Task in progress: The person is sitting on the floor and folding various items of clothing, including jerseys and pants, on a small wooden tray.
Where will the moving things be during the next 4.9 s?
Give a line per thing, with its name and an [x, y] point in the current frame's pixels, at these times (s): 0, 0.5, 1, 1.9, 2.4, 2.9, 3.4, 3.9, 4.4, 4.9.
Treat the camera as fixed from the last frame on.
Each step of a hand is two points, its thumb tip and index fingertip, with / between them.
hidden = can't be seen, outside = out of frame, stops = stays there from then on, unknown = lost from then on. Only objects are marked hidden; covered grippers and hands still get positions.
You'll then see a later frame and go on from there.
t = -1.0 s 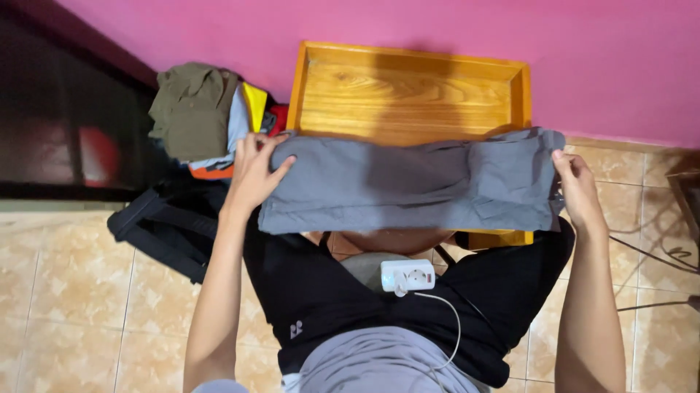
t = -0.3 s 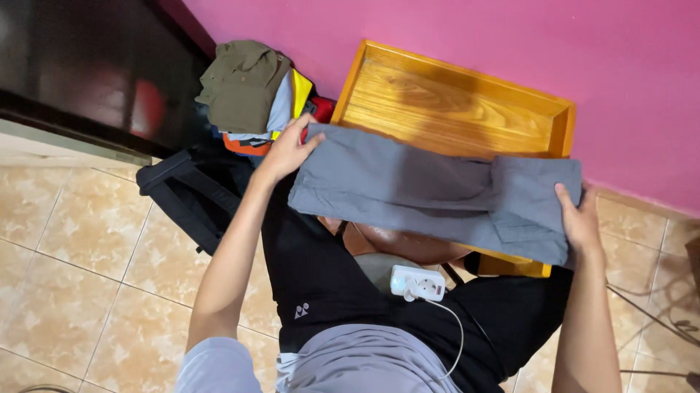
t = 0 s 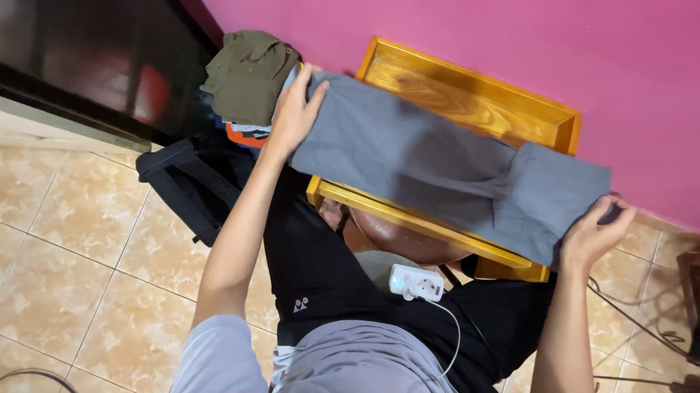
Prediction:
gray pants: [448, 172] [448, 178] [478, 190] [514, 206] [500, 196] [495, 196] [493, 194] [498, 204] [495, 192] [453, 172]
left hand: [328, 86]/[322, 81] [333, 112]/[322, 108] [436, 201]/[439, 168] [454, 215]/[454, 193] [433, 205]/[411, 194] [429, 203]/[421, 199] [496, 205]/[513, 190] [493, 188]/[514, 179] [419, 183]/[428, 171] [405, 151]/[402, 144]
right hand: [604, 201]/[605, 200] [477, 208]/[493, 186] [441, 193]/[458, 170] [473, 198]/[482, 181] [484, 201]/[507, 185] [420, 232]/[454, 201] [488, 215]/[470, 202] [501, 239]/[484, 253] [458, 223]/[476, 198] [488, 202]/[478, 195]

